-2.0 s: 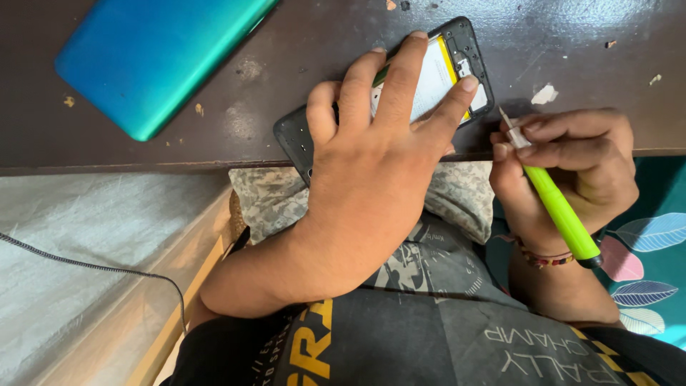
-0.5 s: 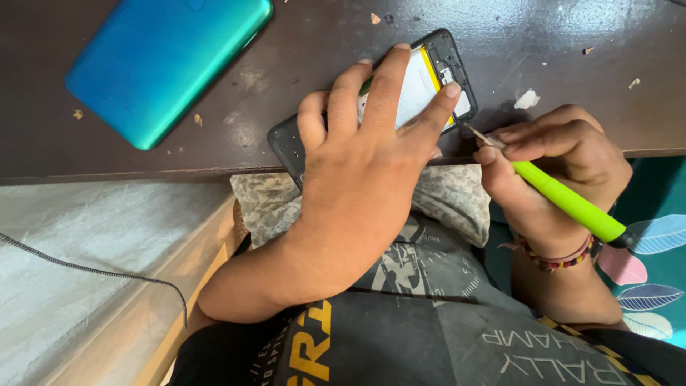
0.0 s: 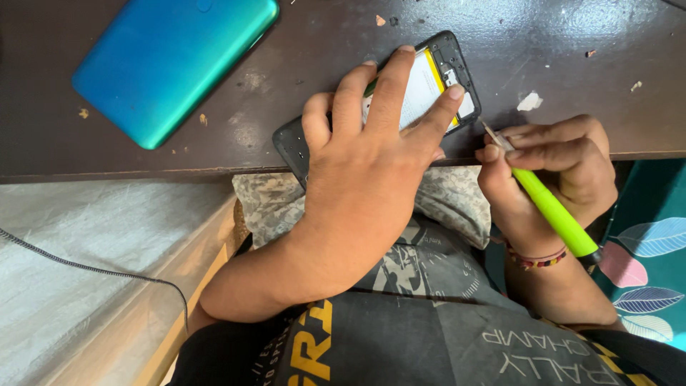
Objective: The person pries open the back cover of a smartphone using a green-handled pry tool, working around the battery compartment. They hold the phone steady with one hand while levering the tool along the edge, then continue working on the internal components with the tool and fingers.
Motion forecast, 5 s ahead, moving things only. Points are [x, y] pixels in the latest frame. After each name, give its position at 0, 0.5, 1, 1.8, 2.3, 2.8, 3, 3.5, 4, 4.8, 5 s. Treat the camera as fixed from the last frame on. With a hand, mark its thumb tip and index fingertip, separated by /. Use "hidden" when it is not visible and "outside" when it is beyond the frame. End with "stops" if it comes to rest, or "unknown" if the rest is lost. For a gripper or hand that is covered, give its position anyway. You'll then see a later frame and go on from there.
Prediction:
green-handled pry tool: [546, 200] [545, 202] [547, 196] [553, 192] [552, 197] [546, 179] [542, 159] [578, 172] [572, 176] [565, 155] [573, 157]
left hand: [437, 145]/[454, 91] [437, 145]/[454, 91] [435, 145]/[455, 91] [431, 144]/[453, 89] [435, 142]/[450, 98] [429, 142]/[449, 96] [431, 145]/[453, 91] [432, 154]/[445, 84] [417, 144]/[456, 103] [420, 149]/[467, 108] [418, 148]/[465, 110]
right hand: [488, 146]/[519, 157] [482, 146]/[517, 156] [480, 149]/[515, 156] [489, 149]/[519, 158] [490, 144]/[520, 153] [488, 131]/[514, 141] [484, 120]/[508, 120] [511, 126]/[547, 121] [501, 128]/[542, 130] [499, 122]/[528, 121] [509, 116]/[545, 114]

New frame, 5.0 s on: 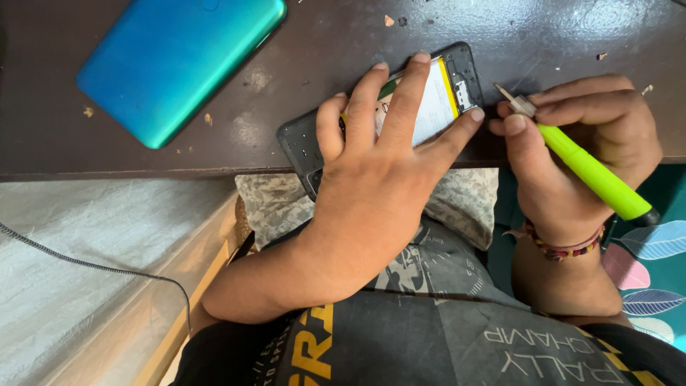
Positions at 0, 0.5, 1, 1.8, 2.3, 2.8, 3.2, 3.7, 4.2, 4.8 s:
opened black smartphone with exposed battery: [383, 121] [385, 116] [383, 118] [398, 109] [403, 110] stops
green-handled pry tool: [580, 160] [575, 161] [587, 165] [494, 231] [494, 226] [492, 224] [506, 210] [510, 176] [511, 175] [502, 176]
left hand: [423, 150]/[471, 112] [421, 176]/[440, 113] [338, 217]/[317, 130] [361, 208]/[341, 143] [406, 201]/[400, 159] [399, 183]/[399, 156] [398, 183]/[403, 154] [396, 181]/[396, 151] stops
right hand: [516, 118]/[552, 117] [521, 119]/[557, 115] [530, 124]/[565, 120] [437, 207]/[453, 206] [436, 210]/[449, 206] [437, 207]/[451, 206] [453, 207]/[466, 197] [454, 194]/[467, 178] [453, 193]/[467, 177] [446, 195]/[459, 179]

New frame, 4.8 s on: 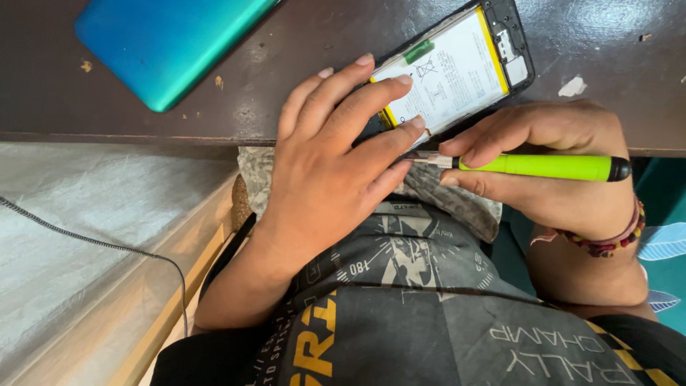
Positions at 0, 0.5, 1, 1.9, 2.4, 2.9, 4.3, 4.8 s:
green-handled pry tool: [522, 164] [531, 158] [535, 157] [525, 166] [585, 191] [522, 208] [555, 191] [563, 162]
left hand: [407, 166]/[414, 133] [412, 162]/[413, 133] [411, 164]/[411, 134] [408, 163]/[412, 131] [363, 179]/[404, 112] [409, 174]/[411, 119] [415, 162]/[414, 119] [416, 162]/[411, 122]
right hand: [460, 182]/[476, 166] [468, 175]/[487, 161] [471, 173]/[489, 155] [463, 182]/[479, 164] [502, 171]/[530, 163] [463, 183]/[486, 181] [484, 168]/[504, 162] [499, 166]/[514, 149]

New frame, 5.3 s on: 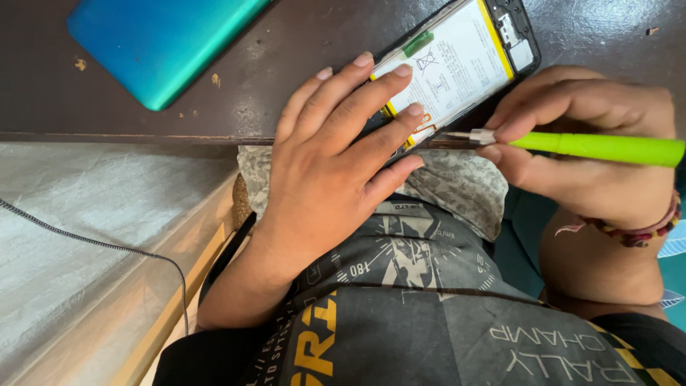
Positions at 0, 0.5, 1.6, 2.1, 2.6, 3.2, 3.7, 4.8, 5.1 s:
green-handled pry tool: [573, 145] [577, 121] [569, 120] [578, 128] [571, 139] [564, 138] [544, 151] [565, 159] [559, 162]
right hand: [496, 152]/[509, 134] [503, 132]/[521, 113] [494, 142]/[508, 121] [498, 137]/[518, 125] [492, 145]/[510, 130] [489, 152]/[504, 134] [477, 168]/[492, 141] [488, 151]/[509, 137] [488, 160]/[509, 140]

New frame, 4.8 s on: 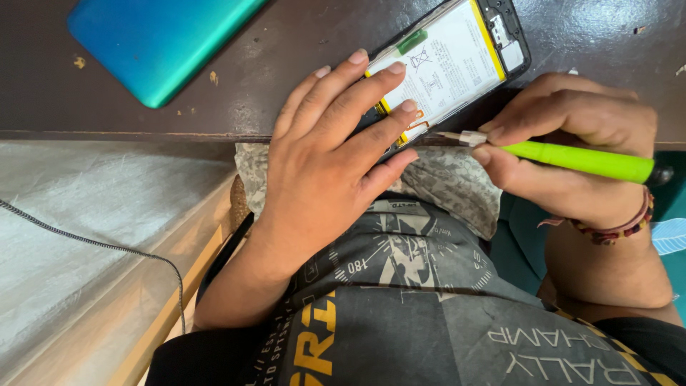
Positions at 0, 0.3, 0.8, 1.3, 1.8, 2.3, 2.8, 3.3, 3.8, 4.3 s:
green-handled pry tool: [557, 155] [552, 159] [550, 173] [529, 188] [544, 184] [543, 186] [544, 191] [546, 188] [481, 175] [501, 168]
left hand: [410, 154]/[409, 114] [411, 153]/[410, 113] [410, 154]/[409, 114] [410, 155]/[409, 115] [410, 154]/[409, 113] [409, 156]/[409, 114] [408, 154]/[403, 91] [404, 176]/[385, 84] [406, 169]/[399, 91] [403, 167]/[398, 94]
right hand: [483, 149]/[502, 135] [483, 157]/[503, 138] [478, 163]/[502, 145] [465, 171]/[490, 158] [473, 157]/[503, 151] [475, 158]/[501, 152] [475, 166]/[501, 160] [480, 162]/[497, 144] [440, 149]/[442, 137] [462, 132]/[461, 118]

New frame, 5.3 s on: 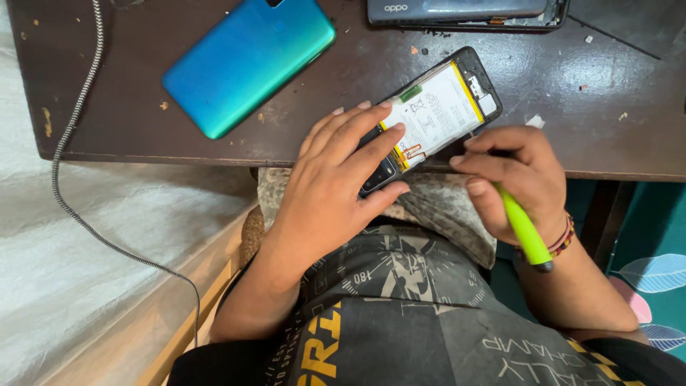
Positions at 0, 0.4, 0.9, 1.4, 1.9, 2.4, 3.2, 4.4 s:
green-handled pry tool: [511, 208] [500, 208] [463, 206] [521, 202] [505, 214] [499, 219] [463, 202] [474, 196]
left hand: [403, 190]/[399, 129] [402, 186]/[397, 127] [399, 189]/[394, 125] [402, 191]/[395, 125] [424, 147]/[425, 82] [421, 159]/[427, 90] [422, 154]/[423, 95] [423, 154]/[424, 95]
right hand: [472, 179]/[466, 167] [462, 159]/[455, 163] [443, 188]/[422, 165] [503, 159]/[487, 143] [453, 197]/[481, 195] [452, 192]/[483, 193] [442, 165]/[442, 154] [460, 165]/[467, 157]

